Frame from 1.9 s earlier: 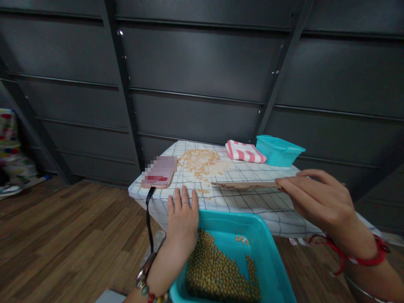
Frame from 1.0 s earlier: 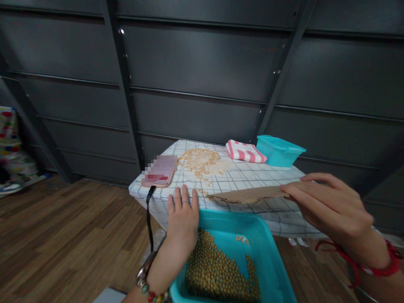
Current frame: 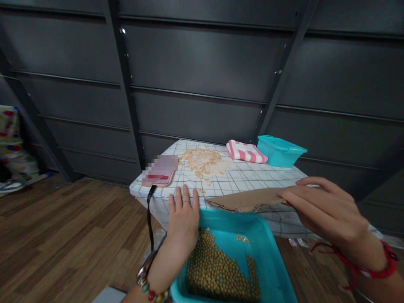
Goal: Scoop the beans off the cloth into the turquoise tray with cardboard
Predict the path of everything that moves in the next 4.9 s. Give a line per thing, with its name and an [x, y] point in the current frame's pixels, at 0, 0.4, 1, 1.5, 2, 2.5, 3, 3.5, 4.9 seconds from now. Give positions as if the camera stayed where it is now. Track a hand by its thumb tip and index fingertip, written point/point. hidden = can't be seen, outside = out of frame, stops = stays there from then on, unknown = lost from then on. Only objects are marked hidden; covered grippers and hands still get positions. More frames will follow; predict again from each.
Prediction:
brown cardboard piece: [262, 199] [262, 194] [257, 193] [257, 187] [253, 189] [259, 195] [263, 198] [261, 198] [264, 203]
right hand: [294, 200]/[278, 196] [294, 197]/[280, 193] [284, 193]/[272, 192] [276, 190]/[267, 188] [273, 191]/[260, 191] [289, 198]/[274, 196] [298, 204]/[283, 201] [295, 201]/[279, 196] [301, 204]/[283, 199]

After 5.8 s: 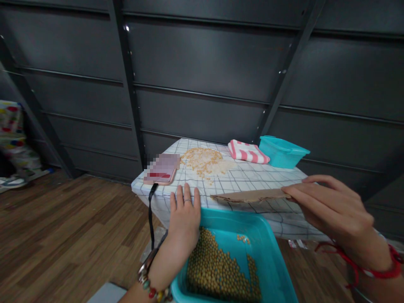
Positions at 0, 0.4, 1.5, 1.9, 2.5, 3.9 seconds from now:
brown cardboard piece: [266, 194] [274, 187] [261, 188] [266, 195] [285, 192] [265, 168]
right hand: [298, 196]/[283, 193] [305, 188]/[294, 184] [282, 186]/[274, 184] [294, 198]/[282, 194] [321, 197]/[315, 185] [275, 165]/[266, 164]

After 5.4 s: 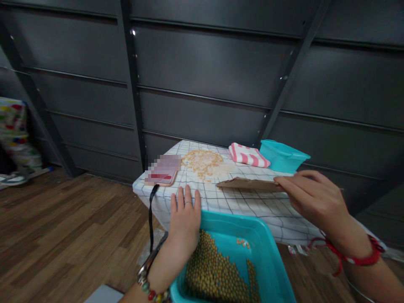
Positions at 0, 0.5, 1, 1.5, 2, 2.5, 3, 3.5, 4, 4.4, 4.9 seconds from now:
brown cardboard piece: [268, 186] [266, 189] [269, 197] [286, 220] [264, 192] [256, 157] [251, 149] [250, 157] [250, 157] stops
left hand: [186, 215]/[196, 192] [186, 215]/[196, 192] [186, 216]/[196, 192] [187, 215]/[197, 192] [188, 216]/[196, 191] [185, 216]/[196, 192] [192, 215]/[201, 190] [193, 217]/[203, 190] stops
right hand: [285, 184]/[276, 182] [287, 189]/[277, 188] [295, 199]/[283, 195] [336, 231]/[318, 214] [277, 193]/[267, 191] [269, 152]/[259, 151] [260, 143]/[249, 141] [260, 150]/[247, 147] [256, 152]/[246, 151] [260, 153]/[250, 151] [264, 154]/[250, 153]

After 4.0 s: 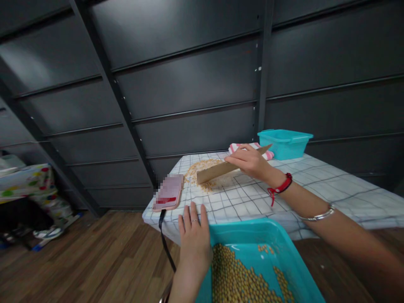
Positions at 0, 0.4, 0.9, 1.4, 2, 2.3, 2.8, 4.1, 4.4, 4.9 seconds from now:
brown cardboard piece: [230, 166] [228, 168] [230, 169] [231, 170] [232, 174] [230, 176] [238, 178] [254, 178] [264, 184] [261, 184]
right hand: [234, 159]/[225, 161] [237, 160]/[227, 161] [242, 159]/[228, 162] [241, 162]/[230, 164] [242, 164]/[232, 166] [238, 166]/[229, 169] [247, 169]/[238, 171] [267, 169]/[255, 172] [280, 175]/[265, 177] [278, 176]/[266, 178]

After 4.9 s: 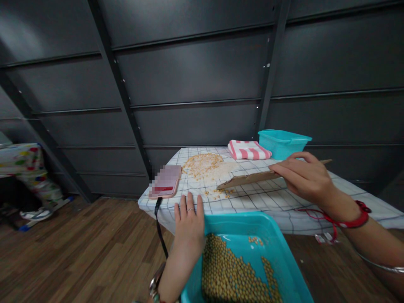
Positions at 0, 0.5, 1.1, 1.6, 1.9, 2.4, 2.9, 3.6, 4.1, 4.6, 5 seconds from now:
brown cardboard piece: [264, 176] [273, 184] [282, 185] [286, 192] [286, 192] [287, 193] [286, 193] [289, 193] [286, 194] stops
right hand: [282, 169]/[270, 170] [294, 178]/[281, 177] [308, 178]/[293, 174] [316, 187]/[303, 180] [319, 192]/[308, 181] [322, 194]/[303, 188] [322, 194]/[303, 185] [325, 193]/[307, 183] unknown

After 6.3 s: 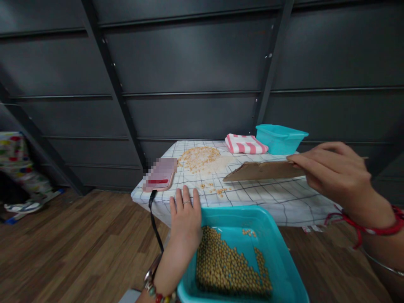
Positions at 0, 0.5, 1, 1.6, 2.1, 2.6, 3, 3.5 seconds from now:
brown cardboard piece: [281, 170] [280, 169] [277, 172] [285, 180] [280, 176] [283, 182] [284, 178] hidden
right hand: [297, 160]/[286, 160] [294, 159]/[286, 159] [297, 164]/[281, 163] [312, 172]/[302, 168] [307, 170]/[299, 165] [314, 175]/[303, 169] [312, 172]/[300, 162] unknown

